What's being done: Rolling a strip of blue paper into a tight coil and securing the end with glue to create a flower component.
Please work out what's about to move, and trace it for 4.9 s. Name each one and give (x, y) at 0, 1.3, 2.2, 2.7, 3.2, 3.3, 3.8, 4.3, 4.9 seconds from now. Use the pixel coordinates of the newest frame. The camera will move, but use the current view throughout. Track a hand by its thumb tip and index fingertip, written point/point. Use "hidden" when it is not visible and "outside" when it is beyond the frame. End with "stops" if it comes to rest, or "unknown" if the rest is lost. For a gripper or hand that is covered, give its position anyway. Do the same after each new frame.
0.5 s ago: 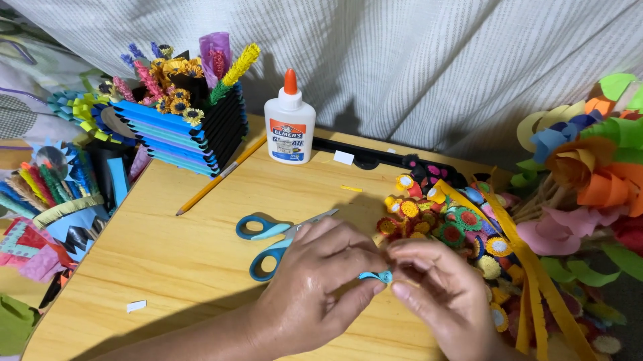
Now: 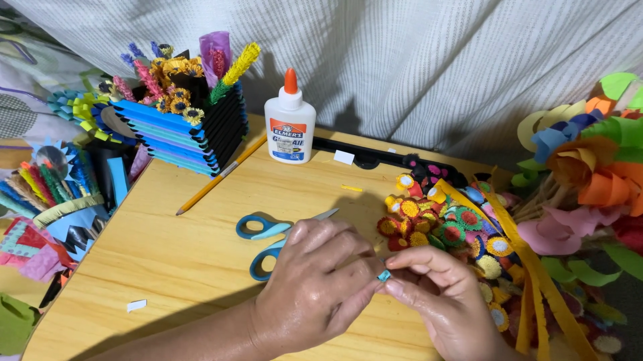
small fringed blue paper coil: (385, 276) (390, 245) (382, 292) (394, 290) (394, 281) (391, 281) (397, 258) (409, 256) (407, 255)
white Elmer's glue bottle with orange tip: (289, 130) (289, 130) (289, 130) (289, 130) (289, 130) (289, 130) (289, 130) (290, 132) (346, 196)
left hand: (379, 277)/(376, 268) outside (375, 263)/(383, 283) (384, 281)/(384, 291) (381, 281)/(370, 292) (376, 281)/(367, 291) (324, 180)/(333, 148) (296, 140)/(298, 131) (377, 236)/(373, 196)
right hand: (391, 285)/(391, 267) (396, 262)/(407, 224) (390, 313)/(400, 298) (399, 308)/(420, 278) (396, 298)/(414, 257) (392, 299)/(409, 259) (409, 275)/(421, 248) (422, 271)/(433, 265) (409, 281)/(417, 260)

